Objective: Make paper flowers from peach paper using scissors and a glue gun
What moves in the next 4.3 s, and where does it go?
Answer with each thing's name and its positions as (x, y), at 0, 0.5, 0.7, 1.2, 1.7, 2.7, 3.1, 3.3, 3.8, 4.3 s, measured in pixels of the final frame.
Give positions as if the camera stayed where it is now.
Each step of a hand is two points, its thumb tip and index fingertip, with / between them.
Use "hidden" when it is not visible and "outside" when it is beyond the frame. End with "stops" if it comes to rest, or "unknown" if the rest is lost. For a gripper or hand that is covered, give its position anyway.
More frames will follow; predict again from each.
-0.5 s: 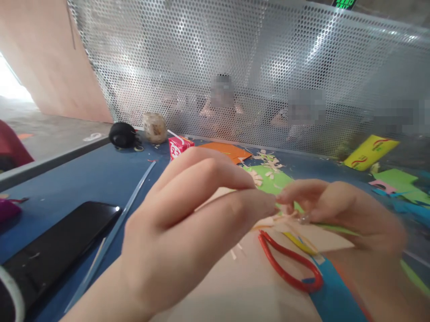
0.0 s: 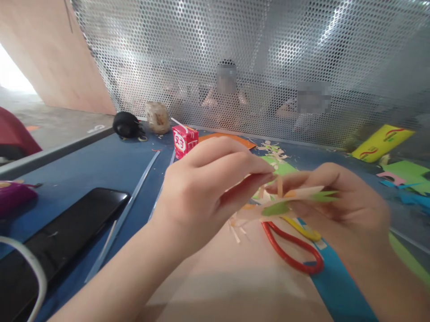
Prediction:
peach paper flower cutout with green leaves: (282, 199) (276, 192) (275, 194) (275, 193) (275, 194) (282, 193) (284, 190) stops
left hand: (262, 173)/(272, 182) (253, 163)/(258, 164) (249, 158)/(255, 161) (251, 159)/(262, 165) (249, 160)/(260, 165) (262, 178)/(262, 182) (251, 168)/(260, 167) (250, 171)/(262, 169) (259, 173)/(264, 172) (269, 174)/(266, 175)
right hand: (286, 201)/(306, 197) (277, 191)/(292, 186) (278, 190)/(292, 188) (279, 190)/(297, 186) (281, 192)/(298, 184) (286, 189)/(295, 182) (286, 189)/(295, 182) (286, 186)/(296, 179) (286, 185)/(296, 178) (290, 183)/(297, 176)

